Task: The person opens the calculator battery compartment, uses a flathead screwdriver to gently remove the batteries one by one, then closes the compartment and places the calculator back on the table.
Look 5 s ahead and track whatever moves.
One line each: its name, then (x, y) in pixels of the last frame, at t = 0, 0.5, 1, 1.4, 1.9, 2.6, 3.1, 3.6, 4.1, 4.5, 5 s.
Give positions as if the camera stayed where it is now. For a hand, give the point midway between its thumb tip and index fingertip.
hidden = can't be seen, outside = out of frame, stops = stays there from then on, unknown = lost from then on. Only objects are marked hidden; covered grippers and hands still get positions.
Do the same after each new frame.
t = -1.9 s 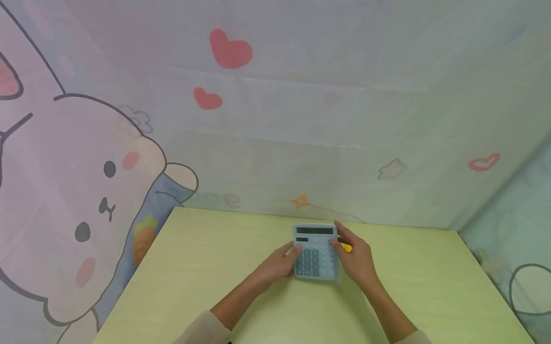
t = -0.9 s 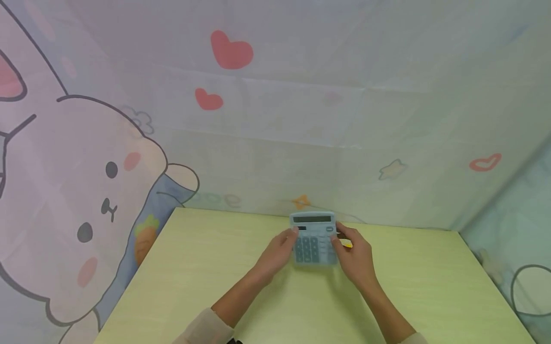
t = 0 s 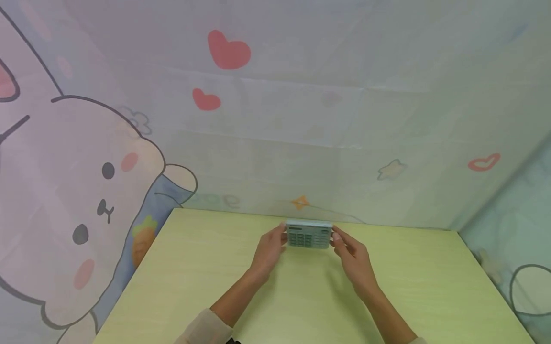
light blue calculator: (308, 235) (308, 232) (308, 235) (309, 237) (308, 240) (307, 250) (304, 255) (304, 259) stops
left hand: (284, 222) (284, 225) (286, 230) (285, 229) (286, 234) (285, 245) (284, 248) (285, 253) stops
right hand: (328, 227) (327, 229) (326, 230) (326, 231) (324, 239) (321, 247) (318, 251) (318, 255) stops

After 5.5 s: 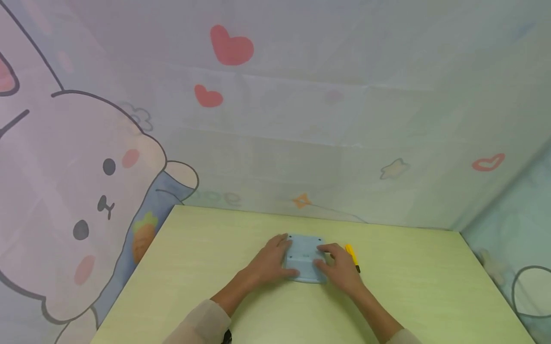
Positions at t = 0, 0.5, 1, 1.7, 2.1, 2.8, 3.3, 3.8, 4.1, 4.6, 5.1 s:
left hand: (292, 250) (300, 251) (303, 252) unknown
right hand: (312, 249) (305, 252) stops

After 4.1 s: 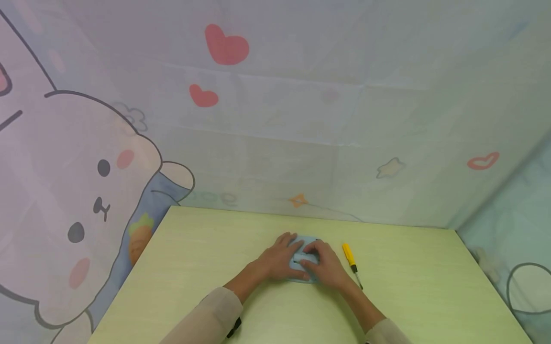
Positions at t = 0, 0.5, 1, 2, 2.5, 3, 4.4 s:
light blue battery cover: (302, 258) (302, 257) (303, 257) (319, 256) (324, 257) (327, 258) (332, 259)
right hand: (299, 251) (299, 251) (299, 251) (313, 251) (318, 252) (320, 252) (327, 254)

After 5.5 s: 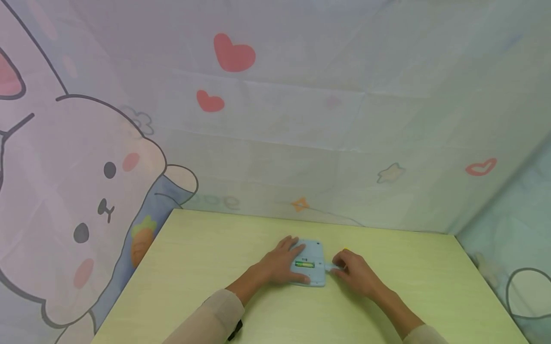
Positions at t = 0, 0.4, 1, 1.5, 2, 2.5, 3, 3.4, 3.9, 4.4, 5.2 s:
right hand: (327, 262) (328, 261) (328, 262) (327, 263) (327, 264) (327, 264) (329, 262) (332, 260) (334, 258) (339, 255) (344, 251)

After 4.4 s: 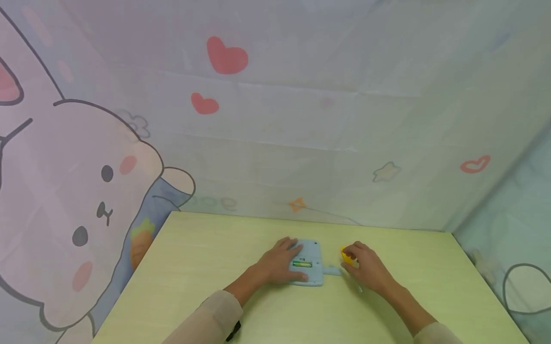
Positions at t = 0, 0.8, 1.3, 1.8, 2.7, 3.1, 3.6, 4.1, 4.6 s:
yellow-handled screwdriver: (349, 259) (349, 259) (346, 260) (345, 258) (342, 259) (336, 251) stops
right hand: (336, 254) (341, 250) (343, 253) (343, 256) (342, 257) (337, 251) (335, 246) (333, 244) (329, 244)

